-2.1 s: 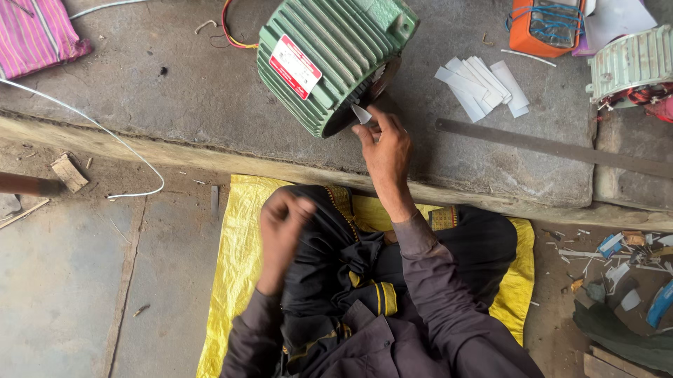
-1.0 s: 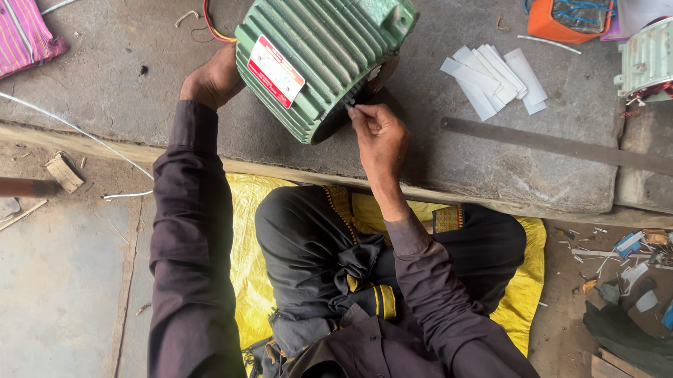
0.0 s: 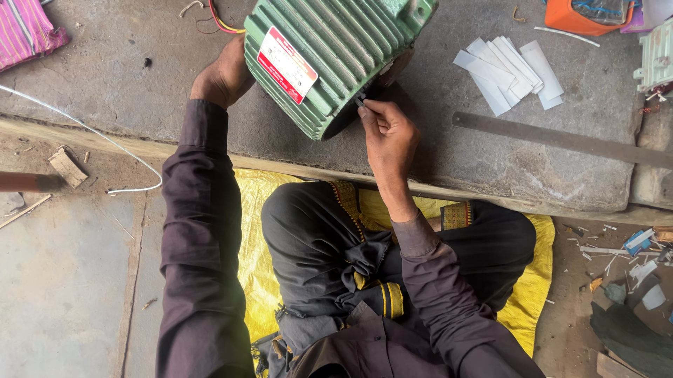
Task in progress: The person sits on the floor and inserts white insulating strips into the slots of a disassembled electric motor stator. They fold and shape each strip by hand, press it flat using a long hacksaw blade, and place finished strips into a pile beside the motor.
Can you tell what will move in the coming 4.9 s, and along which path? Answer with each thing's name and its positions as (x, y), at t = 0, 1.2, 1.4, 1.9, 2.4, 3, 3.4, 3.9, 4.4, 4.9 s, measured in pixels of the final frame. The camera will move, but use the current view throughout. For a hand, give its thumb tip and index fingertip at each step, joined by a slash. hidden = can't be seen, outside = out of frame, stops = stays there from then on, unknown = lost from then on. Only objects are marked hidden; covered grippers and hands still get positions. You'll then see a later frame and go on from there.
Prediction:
white insulating strip: (360, 101) (361, 97) (360, 97) (352, 97) (343, 97) (348, 99) (348, 99) hidden hidden hidden
left hand: (274, 46)/(282, 39) (275, 43)/(286, 39) (273, 42)/(283, 37) (263, 42)/(271, 48) (251, 46)/(257, 54) (255, 41)/(262, 50) (258, 39)/(267, 49) (194, 78)/(224, 68) (257, 199)/(283, 201) (260, 209)/(267, 206)
right hand: (362, 110)/(364, 104) (362, 102)/(370, 103) (360, 102)/(369, 101) (356, 100)/(362, 99) (344, 102)/(352, 102) (347, 104)/(355, 103) (351, 105)/(360, 105) (411, 179)/(416, 175) (505, 201)/(497, 206) (492, 140)/(505, 126)

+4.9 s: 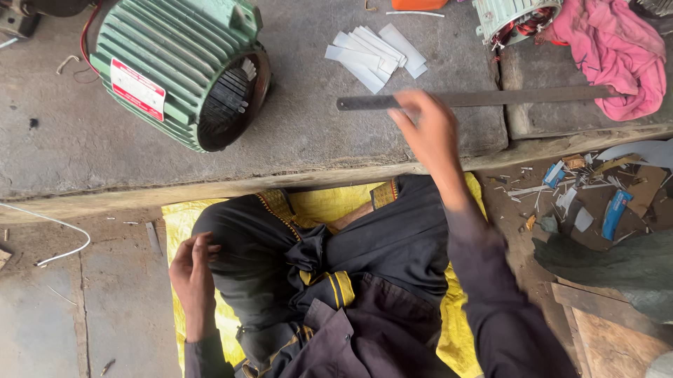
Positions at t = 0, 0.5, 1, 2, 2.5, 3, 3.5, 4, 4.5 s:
white insulating strip: (403, 49) (403, 49) (403, 49) (406, 46) (380, 98) (334, 234) (339, 238) stops
left hand: (200, 238)/(209, 234) (169, 280)/(176, 274) (183, 264)/(191, 259) (206, 271)/(218, 263) (268, 240)/(266, 221) (329, 211)/(330, 203) (331, 210)/(330, 203) (336, 215)/(332, 203) (336, 216)/(335, 207)
right hand: (396, 118)/(402, 103) (425, 34)/(429, 21) (411, 46)/(408, 32) (405, 50)/(412, 35) (375, 134)/(380, 121) (345, 208)/(341, 193) (346, 207)/(346, 202) stops

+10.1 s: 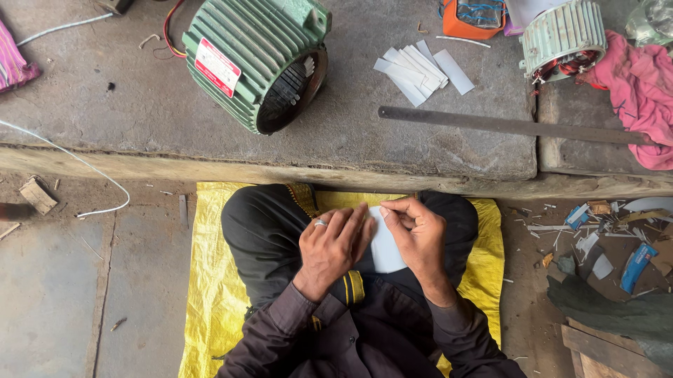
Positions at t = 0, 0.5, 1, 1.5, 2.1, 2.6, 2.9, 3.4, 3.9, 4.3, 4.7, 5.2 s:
white insulating strip: (386, 240) (386, 239) (379, 242) (374, 232) (381, 234) (361, 242) (359, 244) (358, 234) stops
left hand: (371, 218)/(362, 201) (373, 227)/(367, 199) (364, 230)/(363, 200) (361, 236)/(369, 207) (361, 227)/(365, 208) (364, 226)/(363, 211) (360, 225)/(363, 208) (355, 221)/(352, 199) (359, 220)/(360, 207) (359, 214)/(360, 204) stops
right hand: (384, 211)/(384, 205) (382, 209)/(383, 203) (378, 215)/(377, 206) (373, 219)/(381, 188) (384, 214)/(386, 205) (376, 223)/(371, 213) (374, 225)/(377, 203) (372, 222)/(374, 202) (373, 217)/(372, 210) (372, 218)/(372, 207) (372, 216)/(372, 207) (371, 212)/(372, 202)

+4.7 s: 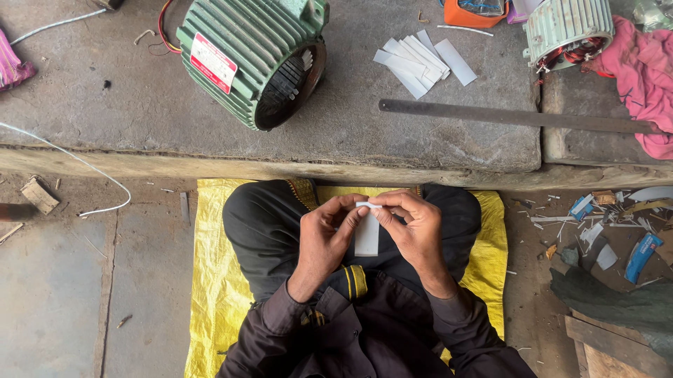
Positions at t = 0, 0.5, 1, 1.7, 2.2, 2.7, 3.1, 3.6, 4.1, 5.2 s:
left hand: (365, 211)/(364, 199) (363, 208)/(362, 198) (364, 211)/(364, 200) (366, 213)/(363, 202) (365, 212)/(363, 203) (370, 212)/(365, 202) (370, 213)/(365, 203) (371, 211)/(366, 204) (373, 212)/(368, 204) (372, 215)/(370, 211)

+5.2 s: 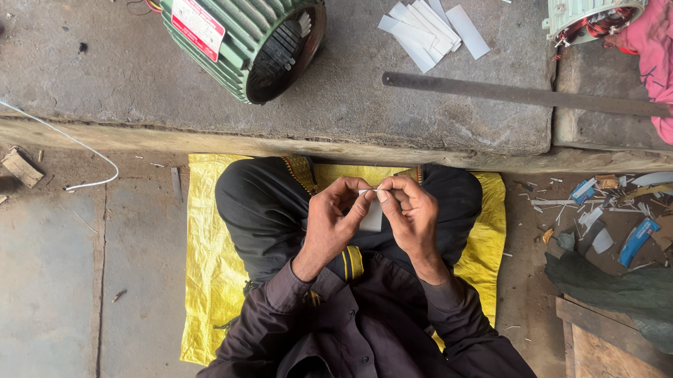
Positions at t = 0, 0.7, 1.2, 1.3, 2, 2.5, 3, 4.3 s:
white insulating strip: (371, 212) (375, 207) (374, 212) (375, 212) (378, 209) (372, 211) (375, 208) (341, 107)
left hand: (371, 196)/(369, 192) (373, 199)/(370, 189) (373, 203)/(371, 197) (373, 203)/(372, 199) (375, 205)/(373, 193) (370, 199)/(368, 193) (367, 195)/(366, 191) (390, 147)/(364, 108)
right hand: (382, 194)/(381, 187) (384, 193)/(385, 187) (387, 200)/(387, 193) (387, 200)/(387, 193) (386, 197)/(387, 188) (383, 198)/(383, 192) (376, 192)/(377, 187) (382, 98)/(391, 85)

